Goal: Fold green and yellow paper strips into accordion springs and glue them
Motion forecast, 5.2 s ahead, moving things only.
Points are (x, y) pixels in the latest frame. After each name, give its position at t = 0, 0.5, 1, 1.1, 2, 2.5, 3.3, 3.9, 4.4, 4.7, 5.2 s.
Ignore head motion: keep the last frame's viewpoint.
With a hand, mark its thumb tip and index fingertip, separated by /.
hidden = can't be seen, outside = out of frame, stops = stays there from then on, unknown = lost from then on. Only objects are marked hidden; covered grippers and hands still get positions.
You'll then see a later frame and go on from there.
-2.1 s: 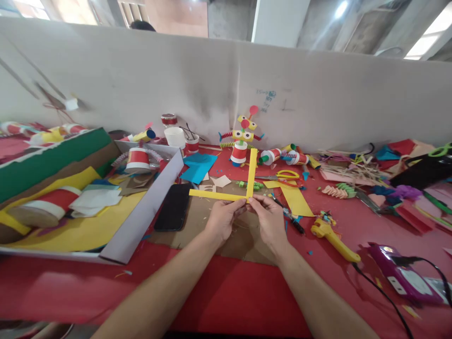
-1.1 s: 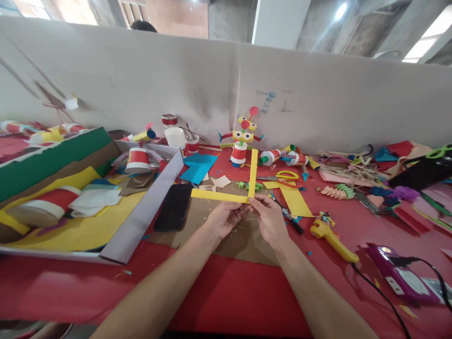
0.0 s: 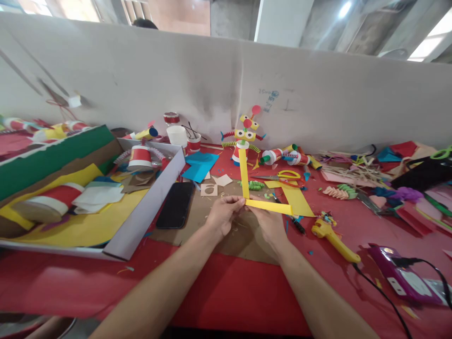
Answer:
joined yellow paper strips: (247, 200) (247, 200) (244, 196) (245, 197) (238, 191) (246, 194) (250, 197) (250, 198) (245, 197) stops
left hand: (248, 199)/(246, 201) (247, 199)/(247, 199) (247, 198)/(244, 201) (246, 198)/(244, 201) (239, 196)/(237, 194) (243, 195)/(242, 195) (250, 201)/(249, 198) (250, 202)/(248, 201) (244, 191)/(250, 195) (242, 194)/(244, 187) (244, 196)/(246, 191)
right hand: (248, 202)/(245, 197) (247, 202)/(244, 194) (248, 201)/(245, 196) (249, 200)/(246, 200) (245, 203)/(245, 195) (249, 201)/(247, 195) (253, 199)/(251, 199) (251, 200)/(251, 201) (257, 202)/(249, 198) (251, 201)/(244, 194) (251, 199)/(245, 194)

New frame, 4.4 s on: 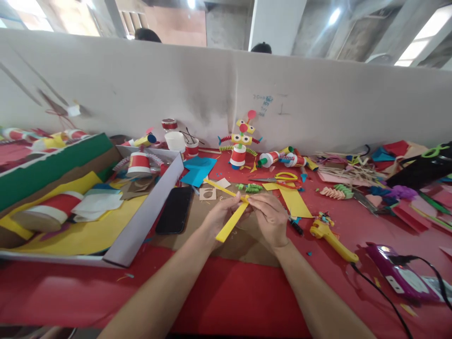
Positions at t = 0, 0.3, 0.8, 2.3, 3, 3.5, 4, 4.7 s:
left hand: (241, 195)/(248, 199) (239, 197)/(242, 190) (242, 200)/(243, 195) (246, 200)/(249, 200) (242, 199)/(242, 195) (245, 200)/(246, 199) (242, 200)/(240, 199) (243, 201)/(241, 198)
right hand: (255, 205)/(246, 201) (249, 204)/(242, 198) (248, 202)/(243, 198) (258, 208)/(248, 202) (247, 202)/(245, 200) stops

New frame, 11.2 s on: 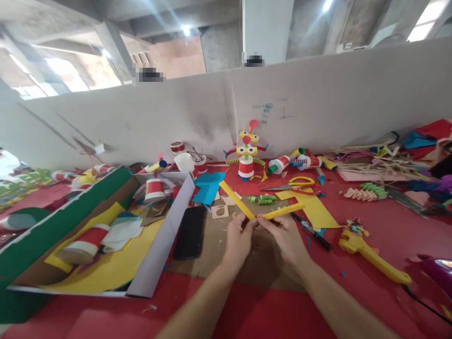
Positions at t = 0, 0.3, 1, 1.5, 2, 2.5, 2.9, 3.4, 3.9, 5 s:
joined yellow paper strips: (256, 218) (252, 219) (249, 213) (248, 214) (260, 212) (259, 213) (258, 213) (253, 212) (252, 216) (248, 214)
left hand: (258, 220)/(260, 215) (254, 220)/(256, 220) (250, 216)/(250, 214) (251, 216)/(250, 216) (257, 218)/(257, 217) (258, 217)/(257, 215) (258, 218)/(256, 213) (252, 218)/(250, 214) (253, 221)/(251, 216) (250, 217)/(248, 214)
right hand: (260, 218)/(257, 218) (279, 204)/(282, 205) (263, 222)/(262, 204) (265, 221)/(259, 222) (263, 215)/(258, 215) (263, 215)/(257, 211) (260, 216)/(257, 208) (255, 224)/(254, 207) (256, 220)/(251, 215) (249, 220)/(247, 214)

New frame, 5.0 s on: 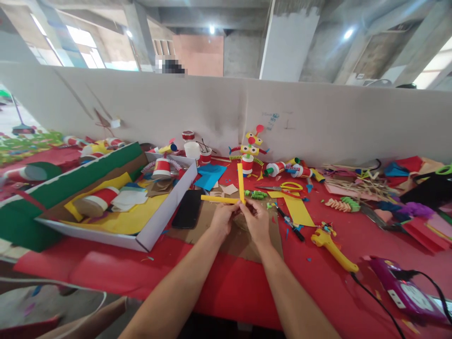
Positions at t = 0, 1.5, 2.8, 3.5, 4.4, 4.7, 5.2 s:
right hand: (242, 203)/(240, 200) (246, 203)/(244, 197) (253, 204)/(250, 198) (246, 202)/(241, 201) (247, 201)/(245, 203) (269, 195)/(267, 197) (252, 199)/(248, 197)

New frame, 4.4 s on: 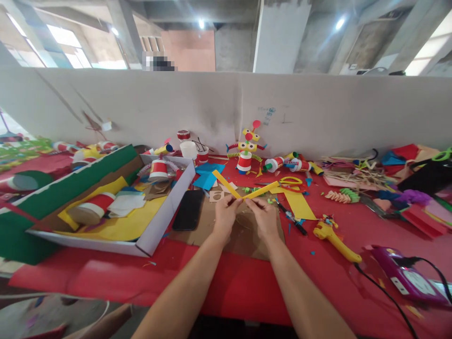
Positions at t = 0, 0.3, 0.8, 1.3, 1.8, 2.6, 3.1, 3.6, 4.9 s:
right hand: (248, 199)/(246, 201) (270, 191)/(268, 193) (253, 196)/(249, 195) (250, 198)/(246, 196) (253, 198)/(249, 197) (253, 199)/(248, 199) (248, 200)/(247, 194) (254, 198)/(249, 198) (248, 203)/(248, 200)

